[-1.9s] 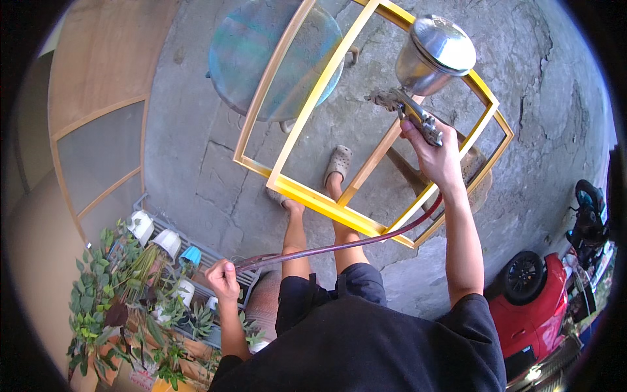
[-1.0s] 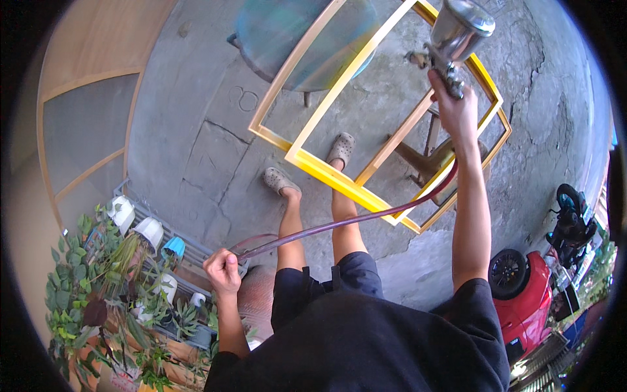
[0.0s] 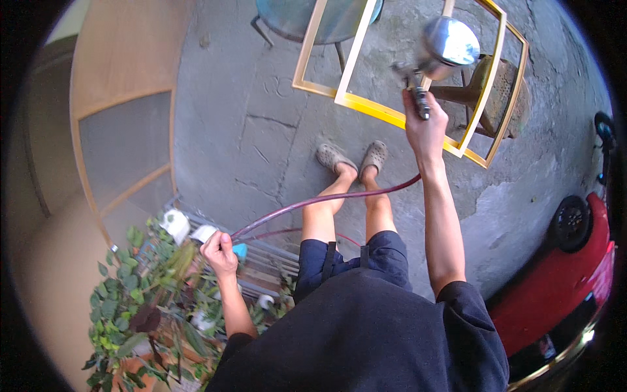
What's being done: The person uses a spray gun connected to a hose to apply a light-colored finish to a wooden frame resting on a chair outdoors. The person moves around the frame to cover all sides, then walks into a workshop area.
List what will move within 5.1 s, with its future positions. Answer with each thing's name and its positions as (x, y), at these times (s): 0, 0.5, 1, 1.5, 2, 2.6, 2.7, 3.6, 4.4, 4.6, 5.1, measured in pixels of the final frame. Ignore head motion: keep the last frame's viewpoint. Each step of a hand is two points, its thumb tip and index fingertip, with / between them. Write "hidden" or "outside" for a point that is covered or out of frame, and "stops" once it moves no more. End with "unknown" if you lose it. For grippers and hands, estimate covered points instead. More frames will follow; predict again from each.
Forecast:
silver spray gun with paint cup: (431, 67) (458, 216) (398, 218) (326, 175) (441, 196) (418, 197) (411, 193) (389, 169) (428, 194) (382, 179) (366, 164)
red air hose: (323, 198) (311, 196) (267, 183) (234, 190) (316, 187) (292, 179) (284, 178) (268, 182) (302, 185) (267, 182) (261, 186)
left hand: (223, 231)/(224, 243) (223, 183)/(214, 200) (193, 176)/(190, 187) (177, 188)/(172, 201) (246, 186)/(231, 193) (222, 184)/(212, 194) (214, 185)/(204, 194) (205, 188)/(195, 198) (229, 189)/(218, 197) (204, 186)/(196, 196) (200, 186)/(191, 195)
right hand: (405, 94)/(413, 98) (427, 210)/(426, 211) (373, 209)/(366, 207) (304, 183)/(312, 180) (423, 192)/(420, 192) (403, 191)/(397, 191) (392, 188)/(388, 189) (363, 174)/(365, 174) (405, 190)/(400, 192) (357, 181)/(359, 183) (341, 174)/(346, 175)

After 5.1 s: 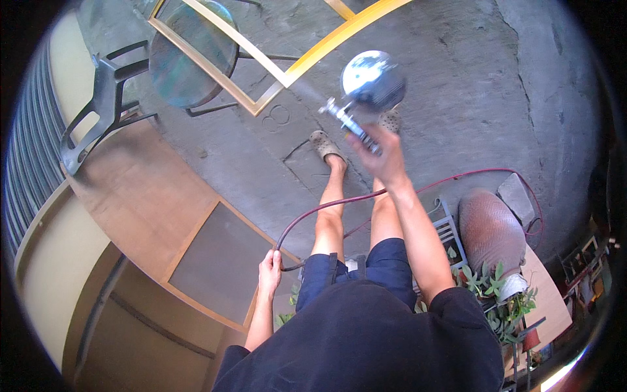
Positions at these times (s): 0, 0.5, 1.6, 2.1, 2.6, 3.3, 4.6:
silver spray gun with paint cup: (362, 102) (513, 23) (315, 95) outside (505, 6) (359, 54) hidden
red air hose: (328, 205) (401, 140) (328, 208) (377, 166) (387, 153) (344, 205) (277, 54)
left hand: (278, 250)/(279, 262) (329, 215)/(322, 225) (264, 238)/(265, 249) (283, 217)/(281, 226) (294, 215)/(291, 226) (271, 244)/(273, 252) (227, 214)/(238, 204)
right hand: (352, 136)/(360, 131) (494, 32)/(489, 42) (307, 145)/(322, 139) (436, 23)/(447, 45) (478, 22)/(479, 42) (357, 98)/(368, 98) outside

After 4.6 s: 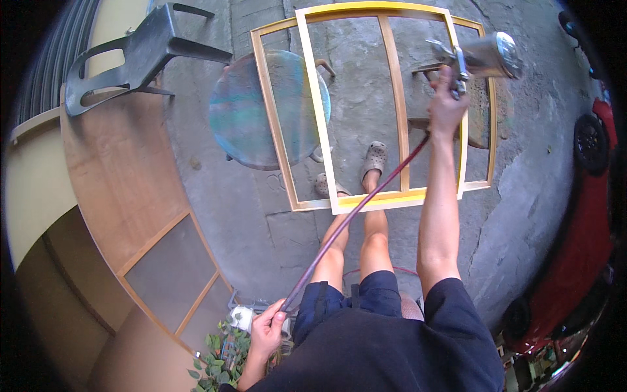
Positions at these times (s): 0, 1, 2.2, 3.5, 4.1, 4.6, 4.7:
silver spray gun with paint cup: (472, 61) (482, 35) outside (475, 38) (322, 5) (491, 13) (516, 25)
red air hose: (355, 211) (408, 179) (368, 173) (379, 182) (319, 201) (422, 173) (436, 172)
left hand: (283, 311)/(284, 300) (336, 288)/(334, 276) (267, 288)/(272, 278) (283, 290)/(283, 277) (232, 299)/(235, 288) (314, 277)/(314, 262) (330, 276)/(329, 261)
right hand: (445, 68)/(436, 80) (465, 45)/(463, 55) outside (453, 48)/(448, 63) (315, 28)/(328, 39) (475, 22)/(480, 43) (498, 30)/(499, 49)

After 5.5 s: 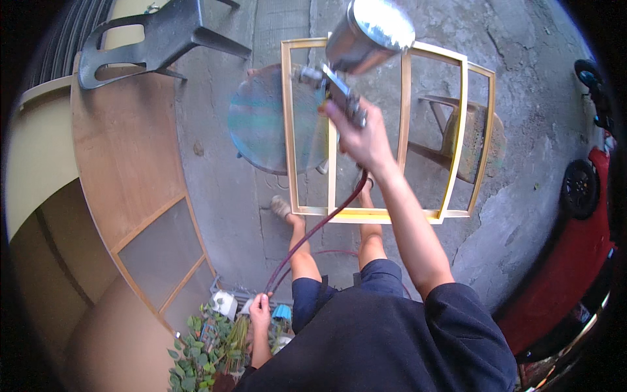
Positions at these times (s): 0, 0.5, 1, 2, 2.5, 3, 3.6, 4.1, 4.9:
silver spray gun with paint cup: (351, 61) (252, 214) (266, 243) (276, 204) (271, 53) (292, 135) (297, 241) (291, 239) (293, 73)
red air hose: (318, 226) (239, 241) (202, 217) (180, 112) (165, 68) (179, 87) (199, 144) (205, 138) (183, 43)
left hand: (265, 295)/(270, 295) (193, 271)/(198, 281) (142, 225)/(146, 225) (111, 105)/(119, 98) (102, 78)/(110, 72) (115, 76)/(124, 70) (137, 113)/(149, 106) (134, 105)/(145, 96) (119, 40)/(129, 34)
right hand: (328, 111)/(335, 110) (218, 233)/(228, 231) (228, 236)/(236, 234) (264, 175)/(265, 170) (244, 42)/(243, 50) (273, 114)/(267, 119) (286, 221)/(281, 219) (283, 217)/(278, 210) (270, 56)/(264, 63)

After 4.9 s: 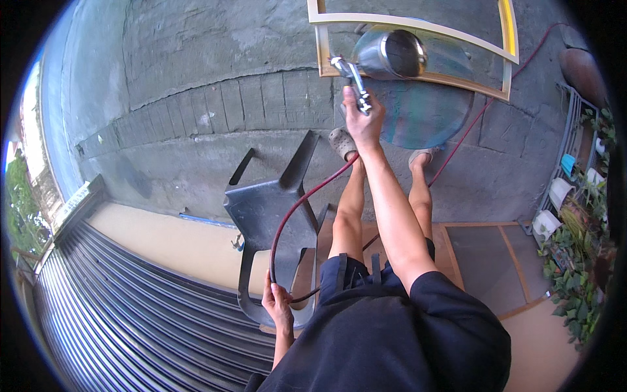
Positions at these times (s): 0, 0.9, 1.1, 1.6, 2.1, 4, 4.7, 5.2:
silver spray gun with paint cup: (370, 63) (502, 92) (534, 108) (537, 111) (426, 66) (568, 128) hidden hidden
red air hose: (299, 203) (396, 185) (433, 181) (428, 182) (328, 191) (457, 181) (541, 178) (534, 126)
left hand: (274, 283)/(269, 271) (343, 267)/(336, 250) (379, 259)/(375, 241) (368, 261)/(363, 243) (283, 276)/(275, 261) (387, 242)/(384, 225) (494, 212)/(486, 205) (499, 205)/(491, 208)
right hand: (347, 89)/(352, 98) (483, 99)/(480, 109) (517, 109)/(510, 114) (519, 114)/(509, 119) (400, 87)/(403, 99) (554, 127)/(542, 133) (608, 158)/(600, 154) unknown

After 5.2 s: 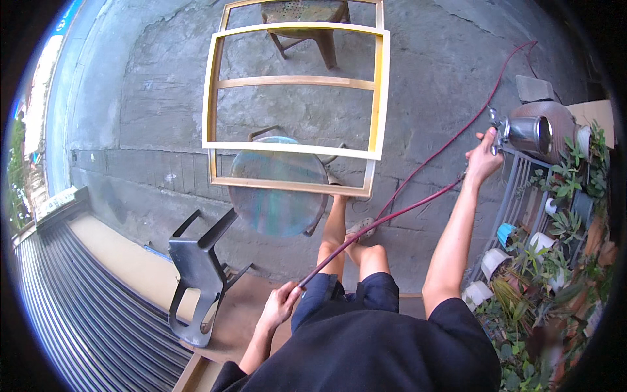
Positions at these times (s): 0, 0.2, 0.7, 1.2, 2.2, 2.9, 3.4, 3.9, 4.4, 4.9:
silver spray gun with paint cup: (515, 133) (456, 82) (410, 44) (420, 47) (206, 45) (463, 72) (584, 116) hidden hidden hidden
red air hose: (377, 222) (356, 206) (357, 200) (351, 196) (257, 181) (363, 204) (441, 221) (479, 150) (488, 77) outside
left hand: (299, 288)/(302, 289) (280, 287)/(286, 290) (299, 293)/(307, 296) (288, 284)/(296, 287) (226, 276)/(238, 279) (297, 283)/(303, 288) (349, 288)/(342, 293) (431, 236)/(423, 251) (464, 146)/(460, 164) (481, 65)/(485, 82)
right hand: (491, 127)/(478, 135) (433, 87)/(427, 100) (391, 60)/(393, 68) (398, 58)/(398, 77) (202, 53)/(211, 60) (438, 77)/(436, 89) (572, 124)/(562, 126) unknown

